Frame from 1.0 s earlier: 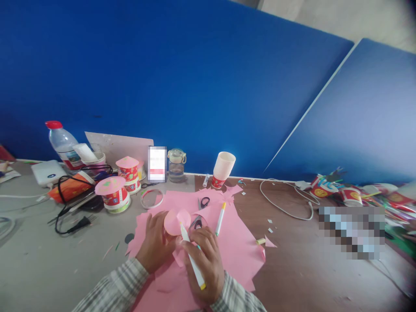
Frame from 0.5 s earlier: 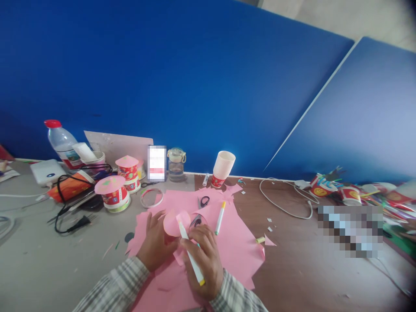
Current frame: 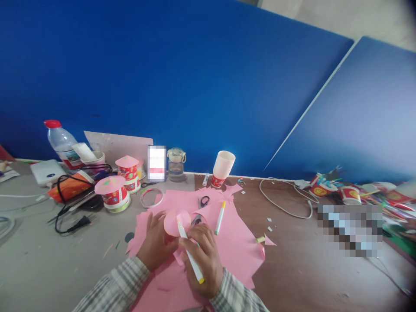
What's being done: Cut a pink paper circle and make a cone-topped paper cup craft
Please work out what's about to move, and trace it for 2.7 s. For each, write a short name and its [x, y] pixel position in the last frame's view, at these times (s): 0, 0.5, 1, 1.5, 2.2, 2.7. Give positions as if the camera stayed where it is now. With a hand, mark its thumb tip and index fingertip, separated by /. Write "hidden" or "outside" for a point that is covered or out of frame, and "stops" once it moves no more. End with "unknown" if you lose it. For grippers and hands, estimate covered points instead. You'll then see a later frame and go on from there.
white marker with yellow end: [190, 252] [191, 254] [197, 263] [200, 260] [201, 262] [196, 254]
right hand: [186, 252]/[179, 241] [186, 255]/[179, 243] [191, 261]/[184, 253] [191, 257]/[186, 249] [191, 258]/[186, 252] [188, 254]/[183, 243]

